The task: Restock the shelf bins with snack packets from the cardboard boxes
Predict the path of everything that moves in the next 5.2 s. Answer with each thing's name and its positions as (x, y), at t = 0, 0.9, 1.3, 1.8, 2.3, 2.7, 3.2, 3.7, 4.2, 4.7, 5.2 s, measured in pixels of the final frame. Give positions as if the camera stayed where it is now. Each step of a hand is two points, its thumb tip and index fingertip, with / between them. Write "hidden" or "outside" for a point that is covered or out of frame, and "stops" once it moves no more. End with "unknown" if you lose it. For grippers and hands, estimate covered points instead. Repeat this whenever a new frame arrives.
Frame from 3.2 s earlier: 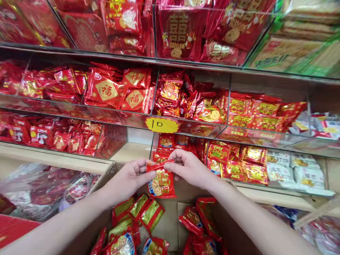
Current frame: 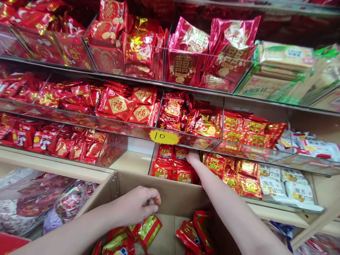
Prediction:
red and gold snack packet: (133, 229) (139, 220) (141, 217) (145, 217) (160, 185) (158, 179) (162, 172) (161, 167) (161, 169) (153, 183) (160, 182)
left hand: (160, 208)/(160, 211) (140, 242)/(146, 230) outside (146, 225)/(153, 207) (155, 177)/(159, 170) (153, 168)/(153, 163) (153, 168)/(152, 162) (153, 171)/(152, 158) (151, 170)/(145, 163) (157, 182)/(152, 177) (153, 175)/(152, 168)

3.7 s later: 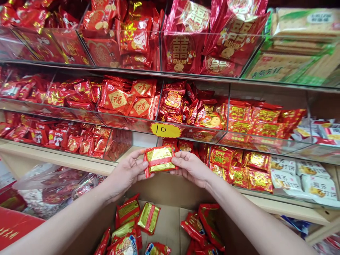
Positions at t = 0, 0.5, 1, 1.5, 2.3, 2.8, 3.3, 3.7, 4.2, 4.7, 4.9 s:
red and gold snack packet: (160, 159) (161, 161) (152, 174) (159, 173) (163, 188) (157, 172) (173, 148) (169, 148) stops
red and gold snack packet: (128, 210) (128, 210) (128, 210) (128, 210) (128, 210) (128, 210) (128, 210) (128, 210) (134, 199) stops
left hand: (153, 163)/(152, 151) (152, 162)/(146, 156) (157, 174)/(153, 170) (153, 167)/(153, 160) (160, 185)/(165, 172) (154, 164)/(151, 150) (159, 189)/(162, 188) (156, 195)/(158, 199) (138, 238)/(145, 225) (133, 231)/(144, 211) (128, 236)/(143, 214)
right hand: (173, 159)/(173, 158) (172, 160)/(176, 161) (151, 197)/(152, 197) (168, 164)/(167, 157) (165, 168)/(165, 177) (159, 172)/(162, 163) (176, 149)/(176, 141) (173, 146)/(173, 143) (172, 147)/(177, 147) stops

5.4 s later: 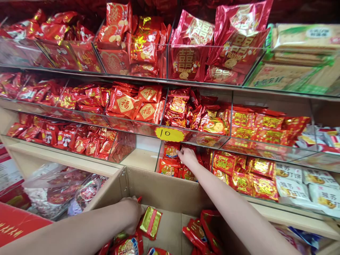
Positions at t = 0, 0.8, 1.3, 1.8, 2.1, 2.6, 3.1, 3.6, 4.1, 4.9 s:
red and gold snack packet: (138, 203) (163, 185) (164, 189) (165, 197) (167, 200) (166, 199) (166, 188) (173, 176) (168, 177) (174, 184)
left hand: (125, 238)/(143, 217) (161, 184)/(165, 172) (163, 176)/(165, 173) (160, 176)/(159, 184) (161, 179)/(162, 183) (160, 177)/(157, 188) (156, 167)/(154, 178) (152, 162)/(162, 172) (166, 181)/(163, 156) (167, 200)/(169, 162)
right hand: (177, 151)/(180, 155) (176, 177)/(177, 170) (170, 194)/(172, 192) (167, 206)/(169, 199) (166, 218)/(166, 206) (164, 225)/(163, 204) (171, 209)/(171, 186) (183, 192)/(176, 176) (185, 178)/(183, 166) (186, 171)/(188, 182)

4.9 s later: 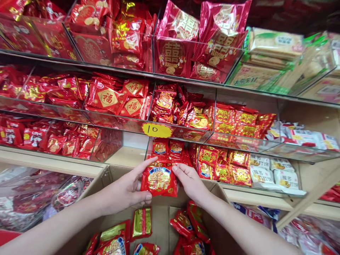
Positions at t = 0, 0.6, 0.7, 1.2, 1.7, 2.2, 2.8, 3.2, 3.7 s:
red and gold snack packet: (160, 180) (154, 193) (155, 188) (178, 153) (173, 150) stops
left hand: (153, 196)/(156, 160) (157, 193)/(162, 179) (156, 189)/(158, 178) (154, 194)/(158, 188) (150, 209)/(155, 212) (149, 212)/(149, 215) (148, 214)/(148, 216) (146, 218)/(148, 218) (143, 223)/(144, 221)
right hand: (172, 167)/(174, 177) (158, 194)/(158, 184) (156, 199)/(158, 179) (179, 156)/(178, 144) (175, 147)/(172, 140) (175, 148)/(171, 144) (175, 149)/(172, 144) (173, 151)/(170, 149) (171, 151)/(171, 144)

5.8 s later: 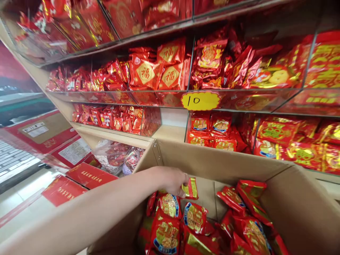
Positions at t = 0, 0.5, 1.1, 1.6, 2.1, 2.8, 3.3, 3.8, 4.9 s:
red and gold snack packet: (189, 188) (189, 186) (191, 183) (188, 183) (207, 159) (203, 174) (202, 138) (198, 149) (205, 122)
left hand: (187, 200)/(189, 190) (187, 195)/(188, 187) (184, 186)/(186, 182) (183, 176)/(187, 171) (202, 154)/(205, 147) (205, 163)/(207, 158) (196, 142)/(190, 143) (201, 147)/(199, 145) (197, 156)/(197, 147)

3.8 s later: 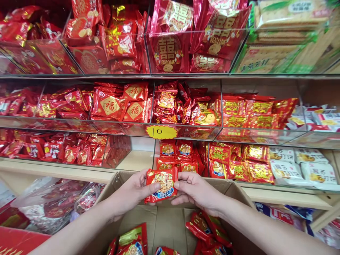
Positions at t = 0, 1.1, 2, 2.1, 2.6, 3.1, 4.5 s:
red and gold snack packet: (161, 185) (172, 151) (182, 149) (182, 149) (180, 148) (171, 179) (170, 176)
left hand: (163, 184)/(164, 179) (162, 192)/(163, 180) (161, 200)/(166, 196) (161, 200)/(166, 196) (159, 189)/(163, 182) (166, 186)/(169, 175) (165, 186)/(156, 164)
right hand: (173, 184)/(167, 181) (175, 151)/(177, 146) (184, 146)/(183, 139) (184, 147)/(183, 139) (183, 152)/(183, 146) (171, 185)/(172, 167) (179, 173)/(179, 171)

